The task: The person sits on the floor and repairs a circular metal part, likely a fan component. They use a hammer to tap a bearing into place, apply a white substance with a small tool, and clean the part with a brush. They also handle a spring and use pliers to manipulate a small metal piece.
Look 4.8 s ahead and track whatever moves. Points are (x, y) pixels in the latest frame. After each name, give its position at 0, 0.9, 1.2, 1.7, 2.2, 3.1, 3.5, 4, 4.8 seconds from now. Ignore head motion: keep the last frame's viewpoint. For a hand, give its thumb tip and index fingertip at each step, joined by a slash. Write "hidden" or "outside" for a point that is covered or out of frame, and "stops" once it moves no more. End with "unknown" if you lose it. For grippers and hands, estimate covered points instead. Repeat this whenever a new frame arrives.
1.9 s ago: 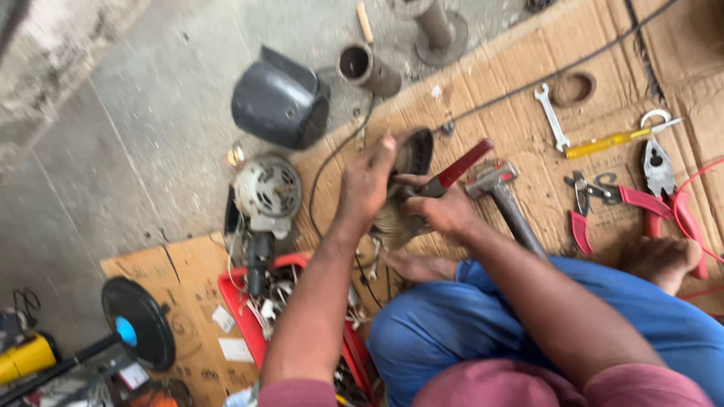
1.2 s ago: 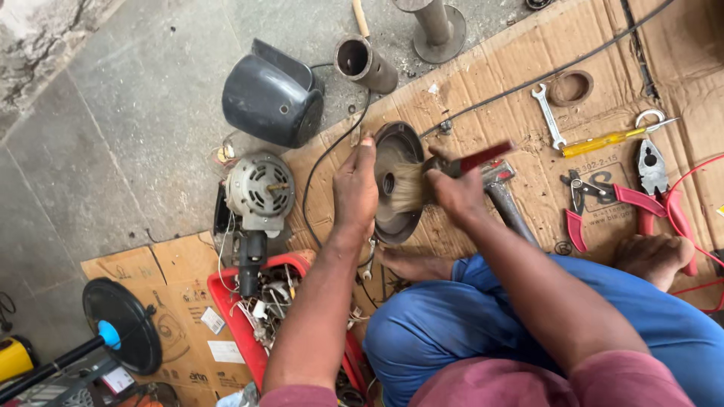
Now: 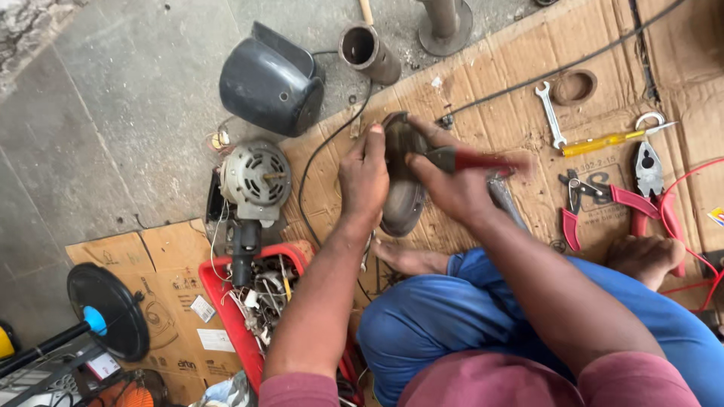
round dark metal fan motor cover: (400, 181) (403, 180) (407, 181) (406, 184) (406, 181) (410, 167) hidden hidden (408, 218)
paintbrush with red handle: (452, 159) (463, 166) (470, 176) (483, 161) (471, 168) (472, 167) (491, 146) (547, 127) (695, 150)
left hand: (376, 134)/(383, 134) (383, 137)/(385, 130) (385, 136)/(389, 131) (383, 131)/(388, 127) (382, 133)/(386, 127) (385, 137)/(390, 126) (368, 164)/(375, 143) (366, 181)/(364, 161) (408, 246)/(407, 235)
right hand: (414, 171)/(412, 135) (422, 181)/(419, 151) (452, 152)/(469, 136) (444, 158)/(454, 128) (442, 164)/(451, 134) (436, 174)/(441, 141) (472, 129)/(467, 126) (535, 143)/(552, 101) (709, 140)/(685, 130)

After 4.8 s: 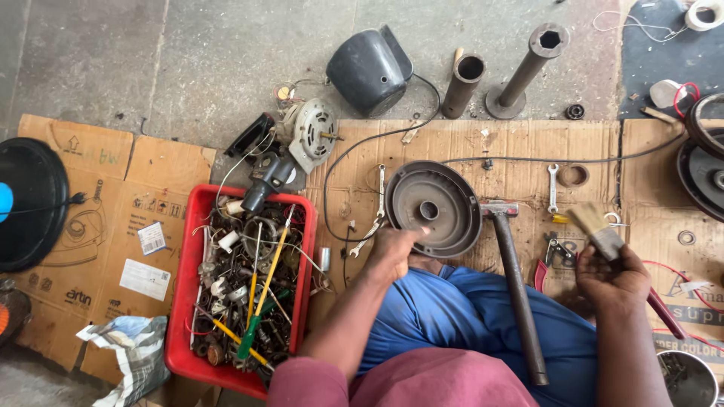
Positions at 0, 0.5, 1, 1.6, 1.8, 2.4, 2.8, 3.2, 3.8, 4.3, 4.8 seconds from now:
round dark metal fan motor cover: (432, 209) (440, 216) (432, 210) (433, 211) (432, 211) (435, 209) (438, 200) (457, 200) (490, 209) (498, 190) (499, 187)
paintbrush with red handle: (615, 253) (653, 278) (651, 276) (652, 214) stops
small white folded piece: hidden hidden hidden hidden (717, 292) (693, 302) (689, 302) (723, 250) (660, 244) (501, 203) (485, 199)
left hand: (424, 229)/(421, 224) (440, 238)/(439, 234) (431, 223)/(431, 229) (428, 230)/(430, 230) (427, 230)/(428, 231) (429, 228)/(431, 229) (436, 226)/(433, 220) (445, 222)/(437, 202) (468, 225)/(469, 197) (461, 210)/(480, 173) (460, 212)/(483, 174)
right hand: (626, 247)/(615, 238) (669, 271)/(653, 256) (673, 272)/(658, 257) (621, 224)/(611, 223) (586, 237)/(584, 239) (689, 311)/(702, 307) (690, 303)/(698, 304) (717, 265)/(718, 267) (660, 251)/(660, 246) (500, 209)/(498, 204) (477, 203)/(481, 198)

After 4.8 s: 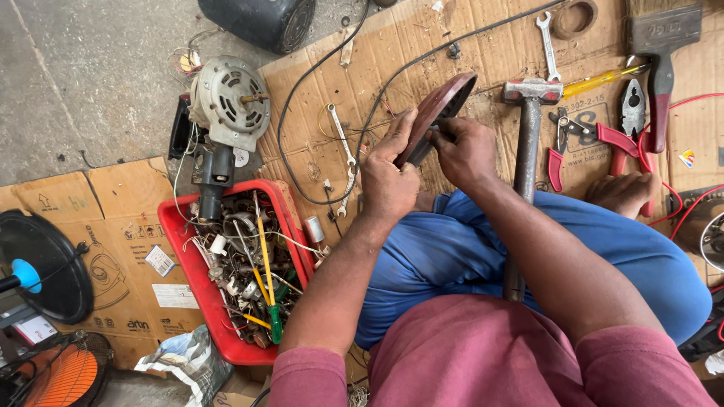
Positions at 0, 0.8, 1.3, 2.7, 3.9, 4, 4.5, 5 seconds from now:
round dark metal fan motor cover: (438, 116) (437, 118) (440, 117) (431, 108) (423, 129) stops
small white folded piece: (434, 129) hidden hidden (588, 155) hidden hidden hidden hidden
left hand: (404, 164)/(412, 109) (404, 163)/(412, 109) (404, 165)/(414, 108) (410, 109)/(400, 79) (407, 184)/(397, 136) stops
right hand: (431, 134)/(434, 125) (429, 134)/(433, 130) (428, 135)/(428, 128) (594, 160)/(587, 160) (414, 146)/(419, 138) (414, 146)/(418, 140) (417, 145)/(422, 143) (421, 141)/(424, 137)

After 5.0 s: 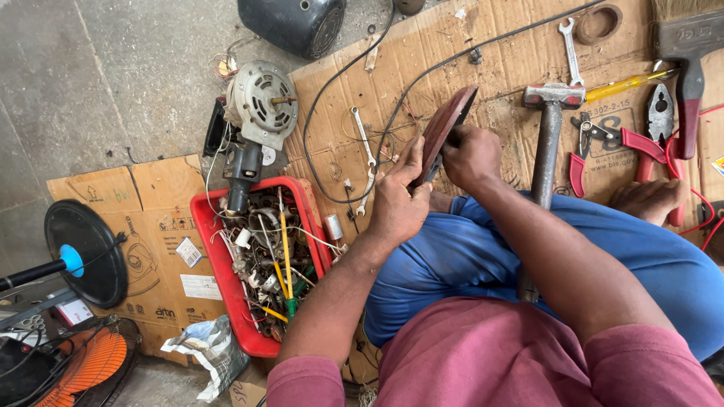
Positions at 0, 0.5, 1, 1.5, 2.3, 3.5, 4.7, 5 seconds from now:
round dark metal fan motor cover: (445, 132) (445, 132) (435, 152) (468, 79) (453, 125) (451, 123) (458, 135) (458, 131)
small white folded piece: hidden hidden (580, 151) (621, 142) (461, 125) hidden (520, 58) (507, 63)
left hand: (427, 184)/(420, 138) (426, 185)/(420, 138) (485, 104)/(443, 102) (437, 116)/(427, 83) (422, 189)/(414, 171) (422, 188)/(415, 170) (434, 194)/(419, 171) (431, 182)/(421, 161)
right hand: (443, 142)/(446, 139) (441, 148)/(444, 141) (587, 154)/(582, 161) (630, 148)/(620, 150) (457, 130)/(464, 122) (456, 131)/(454, 124) (532, 66)/(522, 67) (518, 70)/(510, 70)

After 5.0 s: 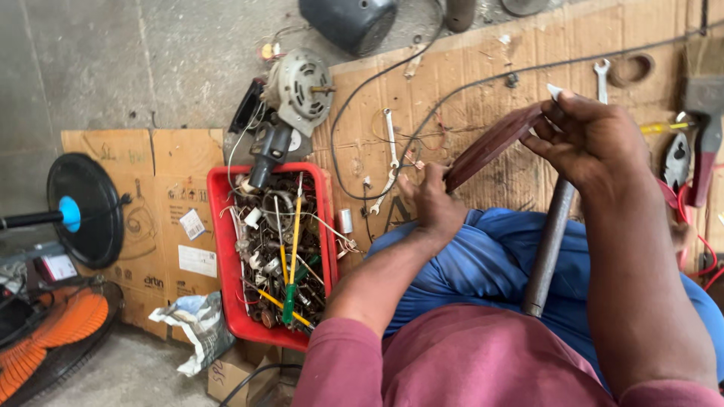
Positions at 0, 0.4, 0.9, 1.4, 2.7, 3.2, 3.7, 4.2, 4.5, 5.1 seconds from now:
round dark metal fan motor cover: (494, 145) (525, 129) (517, 136) (506, 138) (506, 138) (506, 138) (503, 142) (467, 148) (474, 157) (477, 165)
small white folded piece: (554, 90) (543, 125) (540, 150) (498, 144) (495, 145) (494, 146) (510, 151) (652, 173) (700, 174) outside
left hand: (455, 189)/(451, 168) (488, 162)/(496, 121) (496, 143)/(493, 132) (471, 145)/(471, 135) (469, 145)/(470, 134) (469, 145)/(470, 134) (467, 148)/(470, 132) (466, 156)/(449, 135) (478, 149)/(450, 136) (475, 153)/(467, 143)
right hand: (564, 99)/(557, 97) (557, 130)/(549, 125) (545, 154)/(543, 152) (494, 147)/(500, 144) (493, 149)/(499, 145) (491, 150)/(497, 146) (505, 155)/(507, 156) (668, 184)/(657, 167) (690, 189)/(692, 177) outside

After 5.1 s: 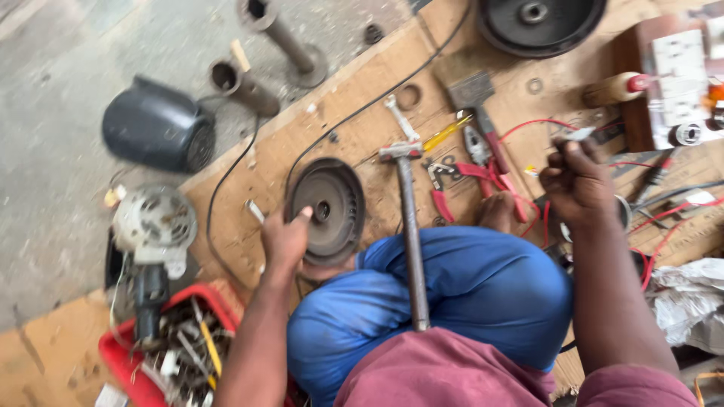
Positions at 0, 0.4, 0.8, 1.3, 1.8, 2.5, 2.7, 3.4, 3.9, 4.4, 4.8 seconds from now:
round dark metal fan motor cover: (326, 211) (329, 208) (309, 184) (338, 164) stops
small white folded piece: (579, 135) (533, 129) hidden hidden hidden hidden hidden hidden hidden hidden hidden
metal bearing puller with threaded rod: hidden hidden hidden outside (195, 385) outside (156, 397) (186, 381) (215, 382) outside outside
left hand: (307, 210)/(300, 203) (313, 223)/(309, 222) (300, 228)/(297, 227) (230, 388)/(227, 382) (208, 368)/(201, 369) outside outside/(98, 396) (146, 383)/(150, 363) (213, 357)/(199, 346) outside outside/(156, 398)
right hand: (567, 144)/(569, 139) (528, 136)/(530, 130) (429, 112)/(433, 110) (276, 208)/(275, 204) (298, 214)/(295, 206) (283, 262)/(276, 248) (266, 322)/(262, 316) (264, 365)/(245, 328) (234, 325)/(233, 319) (227, 402)/(245, 393) outside/(247, 401)

